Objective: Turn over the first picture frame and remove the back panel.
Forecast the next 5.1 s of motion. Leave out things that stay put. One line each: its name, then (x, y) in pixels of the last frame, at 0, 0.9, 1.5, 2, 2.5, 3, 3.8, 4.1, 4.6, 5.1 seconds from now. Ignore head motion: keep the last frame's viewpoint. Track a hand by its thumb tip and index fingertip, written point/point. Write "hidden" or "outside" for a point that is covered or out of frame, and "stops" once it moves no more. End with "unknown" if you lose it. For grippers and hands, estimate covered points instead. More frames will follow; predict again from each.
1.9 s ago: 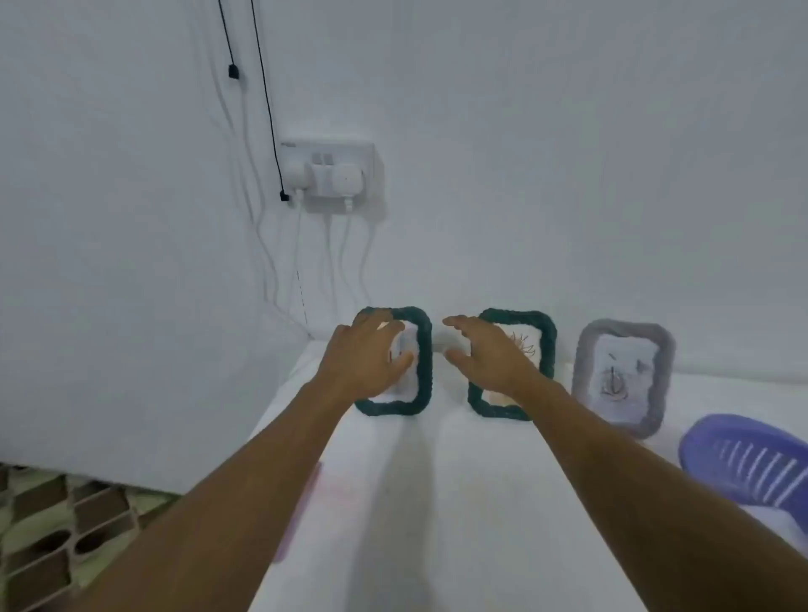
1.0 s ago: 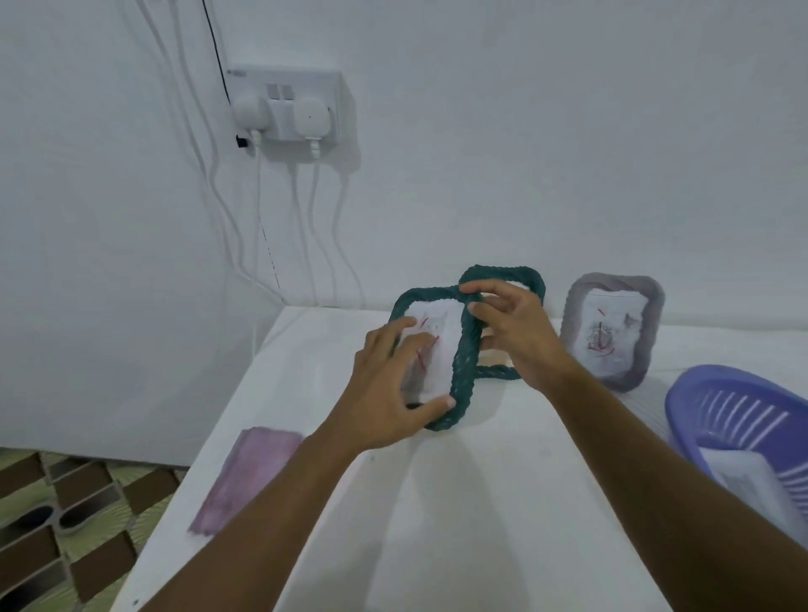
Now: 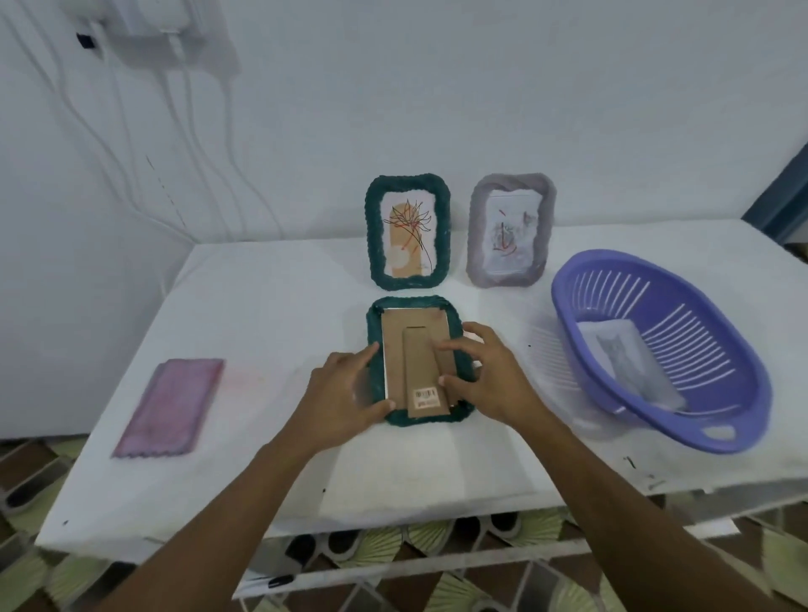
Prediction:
green picture frame: (419, 360) (423, 376) (420, 375) stops
brown cardboard back panel: (418, 361) (422, 376) (419, 375) (418, 373) (417, 374) (416, 375) (417, 375) (416, 372) (415, 362) (330, 349)
left hand: (398, 399)/(379, 339) (387, 326)/(375, 296) (391, 319)/(366, 281) (389, 442)/(384, 405) (386, 434)/(383, 417) (386, 433)/(388, 419) (434, 383)/(410, 351) (438, 394)/(411, 352) (439, 388)/(410, 343) (351, 370)/(326, 327)
right hand: (439, 380)/(436, 346) (443, 325)/(443, 301) (439, 322)/(442, 305) (462, 437)/(455, 403) (459, 435)/(453, 411) (458, 434)/(452, 414) (467, 375)/(455, 367) (459, 365)/(447, 352) (450, 360)/(444, 353) (445, 376)/(441, 361)

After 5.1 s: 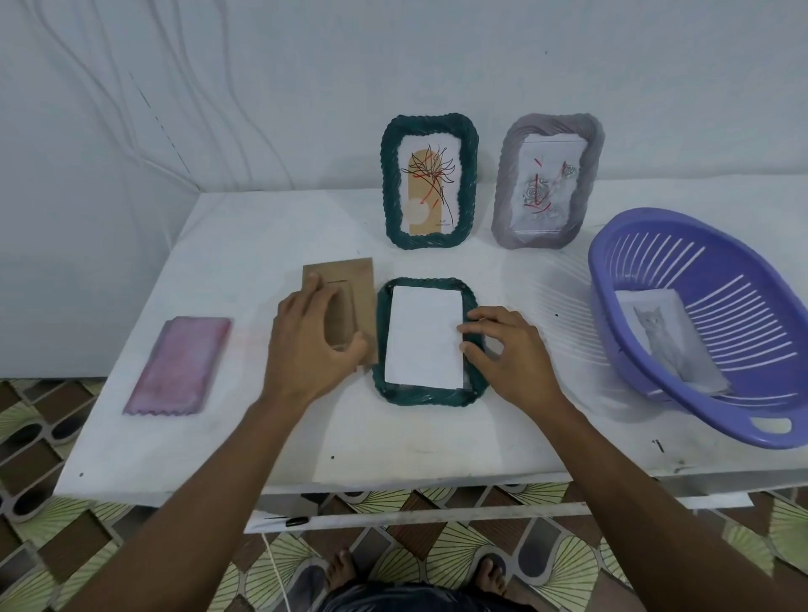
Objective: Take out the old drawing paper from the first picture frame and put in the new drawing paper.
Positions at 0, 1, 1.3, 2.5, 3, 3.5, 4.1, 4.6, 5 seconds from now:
brown cardboard back panel: (340, 312) (315, 335) stops
white drawing paper with faint sketch: (425, 336) (425, 336) (431, 338) (426, 335) (418, 327) (395, 316) (409, 309) (556, 318) (603, 339)
left hand: (361, 335)/(336, 288) (411, 361)/(394, 316) (427, 368)/(397, 325) (413, 356)/(400, 315) (395, 341)/(388, 304) (368, 323)/(372, 310) (386, 319)/(386, 291) (519, 318)/(523, 295) (565, 353)/(560, 325)
right hand: (462, 344)/(459, 328) (456, 348)/(456, 324) (456, 351)/(457, 321) (456, 351)/(456, 323) (456, 353)/(460, 319) (455, 353)/(456, 326) (468, 334)/(464, 318) (607, 316)/(596, 289) (625, 303)/(615, 276)

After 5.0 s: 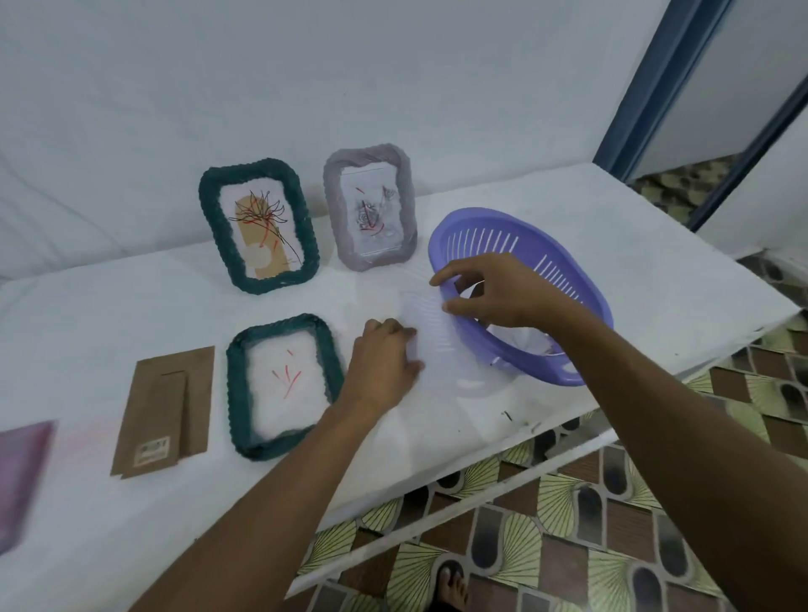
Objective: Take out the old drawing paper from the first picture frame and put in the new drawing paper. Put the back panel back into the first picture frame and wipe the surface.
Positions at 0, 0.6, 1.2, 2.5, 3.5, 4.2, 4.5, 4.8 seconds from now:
brown cardboard back panel: (165, 410) (165, 410) (165, 410) (165, 410) (165, 410) (175, 406) (175, 406) (169, 381)
white drawing paper with faint sketch: (436, 338) (416, 345) stops
paper with gray cat drawing: (518, 334) (518, 334) (493, 320) (386, 269) (287, 381) stops
left hand: (420, 356)/(412, 332) (436, 347)/(420, 322) (447, 314)/(439, 284) (348, 278)/(337, 255) (261, 402)/(259, 371) (195, 406)/(160, 382) (184, 417)/(138, 389) (179, 394)/(125, 360)
right hand: (443, 302)/(431, 280) (458, 292)/(447, 271) (468, 317)/(469, 288) (420, 257)/(414, 238) (318, 378)/(317, 356) (315, 374)/(315, 348) (314, 373)/(315, 349) (308, 363)/(304, 338)

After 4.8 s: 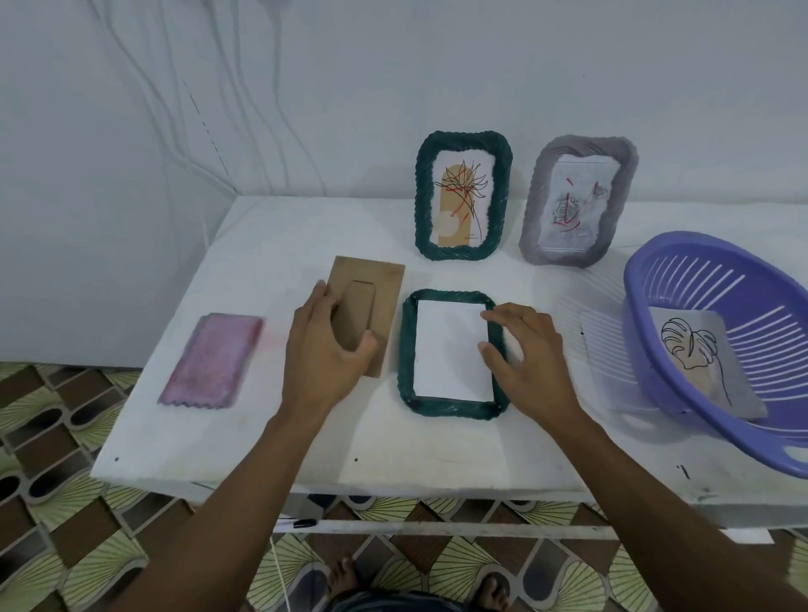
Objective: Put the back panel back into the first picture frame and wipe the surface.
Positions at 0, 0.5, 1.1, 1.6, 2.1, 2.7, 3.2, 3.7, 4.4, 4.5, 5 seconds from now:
brown cardboard back panel: (357, 315) (457, 328) (454, 342) (454, 344) (454, 346) (453, 352) (453, 358) (452, 360) (451, 359) (451, 360) (446, 353)
left hand: (369, 330)/(334, 286) (437, 320)/(433, 295) (432, 342)/(428, 311) (433, 346)/(428, 317) (432, 348)/(426, 318) (429, 355)/(426, 326) (430, 357)/(421, 335) (418, 319)/(414, 304) (425, 314)/(426, 299) (425, 315)/(427, 301) (423, 309)/(425, 293)
right hand: (483, 341)/(484, 316) (492, 308)/(485, 286) (481, 325)/(476, 300) (476, 336)/(475, 308) (477, 336)/(477, 307) (477, 343)/(473, 318) (478, 355)/(476, 339) (485, 323)/(483, 313) (481, 318)/(481, 303) (481, 319)/(480, 305) (479, 312)/(478, 302)

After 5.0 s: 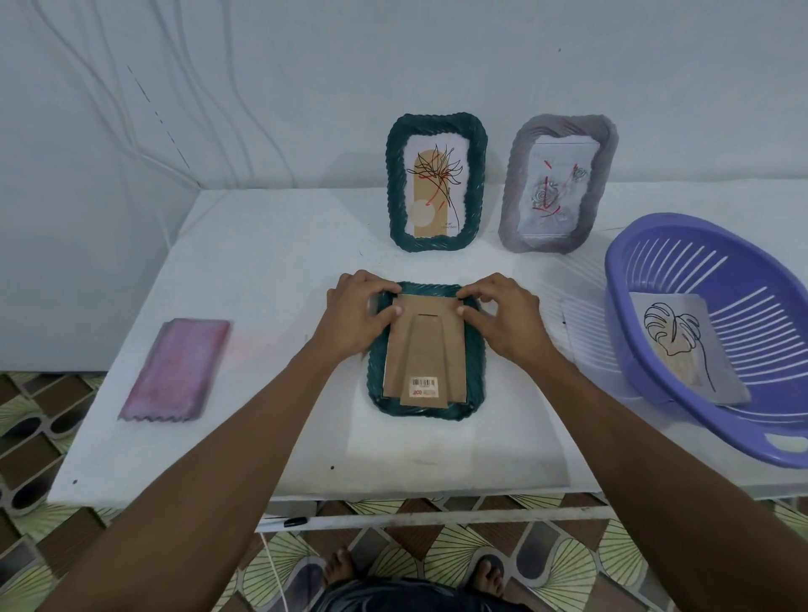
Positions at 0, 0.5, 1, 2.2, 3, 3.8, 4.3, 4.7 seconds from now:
green picture frame: (427, 350) (426, 348) (424, 354) (386, 347) (390, 327) (372, 326) (423, 347) (426, 345)
brown cardboard back panel: (425, 350) (424, 348) (423, 352) (389, 345) (389, 314) hidden hidden hidden
paper with gray cat drawing: hidden hidden hidden hidden hidden (376, 321) (423, 343) (427, 341)
left hand: (400, 305)/(401, 288) (391, 376)/(394, 350) (391, 405)/(394, 369) (399, 352)/(397, 317) (452, 342)/(444, 304) (334, 337)/(334, 302) (385, 361)/(379, 323) (335, 352)/(330, 318)
right hand: (457, 305)/(456, 296) (463, 375)/(459, 349) (459, 409)/(455, 373) (470, 354)/(467, 328) (485, 347)/(480, 325) (412, 339)/(415, 308) (457, 351)/(461, 328) (463, 351)/(466, 321)

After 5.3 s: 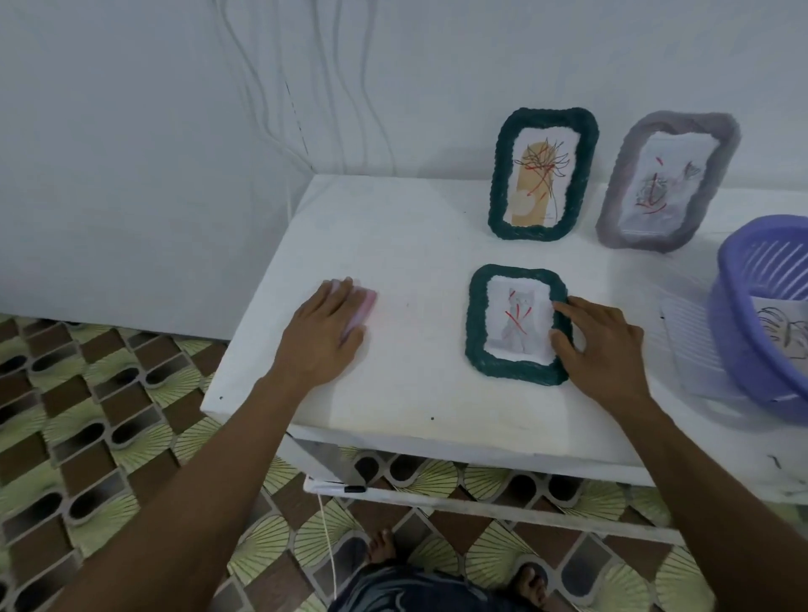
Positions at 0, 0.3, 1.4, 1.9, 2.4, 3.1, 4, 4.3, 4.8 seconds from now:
folded pink cloth: (343, 315) (434, 315) (516, 324) (515, 334) (507, 318) (443, 317) (484, 307) (408, 302) (337, 316)
left hand: (360, 325)/(361, 294) (444, 328)/(450, 295) (510, 337)/(527, 321) (506, 346)/(530, 336) (501, 329)/(519, 320) (446, 334)/(442, 308) (481, 314)/(487, 291) (407, 308)/(410, 289) (356, 332)/(347, 292)

